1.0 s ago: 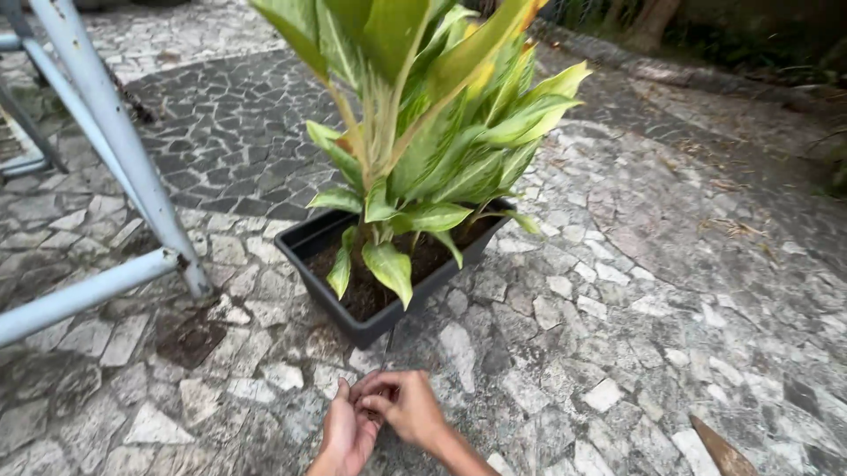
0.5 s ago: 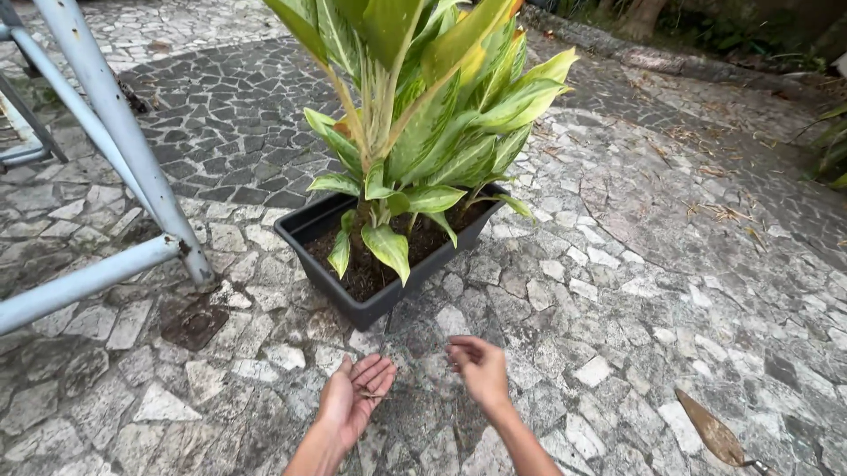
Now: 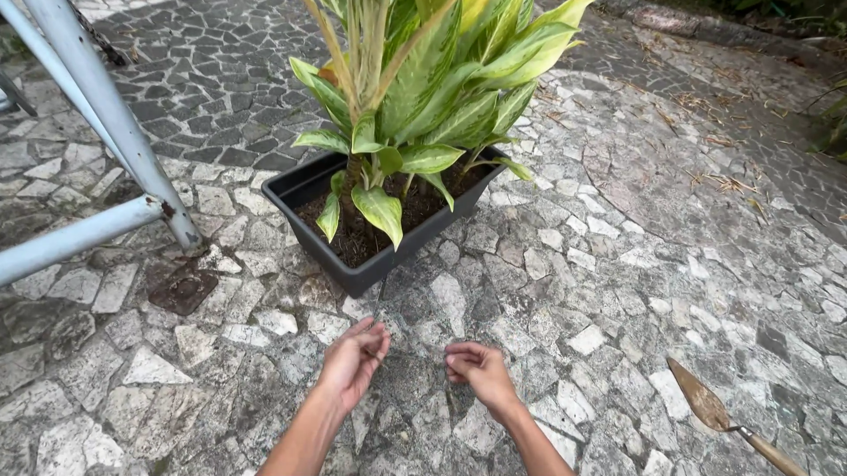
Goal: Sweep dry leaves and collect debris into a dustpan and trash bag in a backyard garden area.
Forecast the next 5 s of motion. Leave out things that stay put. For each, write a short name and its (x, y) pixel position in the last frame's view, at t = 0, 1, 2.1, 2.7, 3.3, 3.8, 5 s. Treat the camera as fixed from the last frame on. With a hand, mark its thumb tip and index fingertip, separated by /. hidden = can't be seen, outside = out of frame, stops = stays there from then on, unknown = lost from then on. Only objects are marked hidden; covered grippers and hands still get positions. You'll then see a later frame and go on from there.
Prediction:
handful of small dry twigs: hidden hidden (369, 396) (456, 460) (466, 459) (460, 457) (439, 453)
left hand: (372, 333)/(377, 319) (370, 365)/(377, 350) (365, 370)/(385, 371) (459, 422)/(484, 433) (462, 426)/(491, 436) (455, 426)/(484, 434) (429, 416)/(466, 425)
right hand: (451, 360)/(446, 351) (448, 385)/(446, 381) (580, 445)/(581, 438) (549, 474)/(543, 466) outside outside outside

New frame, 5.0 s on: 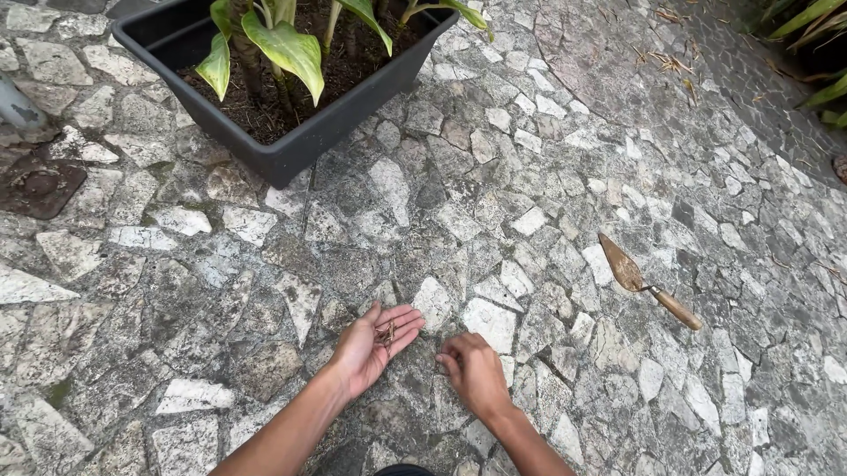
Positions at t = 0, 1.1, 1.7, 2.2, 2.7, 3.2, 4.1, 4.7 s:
handful of small dry twigs: (385, 336) (259, 331) (241, 345) (243, 351) (137, 340) outside outside hidden
left hand: (372, 303)/(411, 307) (232, 307)/(281, 292) (206, 320)/(260, 303) (212, 323)/(265, 305) (73, 326)/(137, 283) unknown
right hand: (440, 361)/(444, 352) (395, 275)/(391, 269) (328, 320)/(326, 317) (328, 317)/(329, 317) (102, 275)/(91, 271) unknown

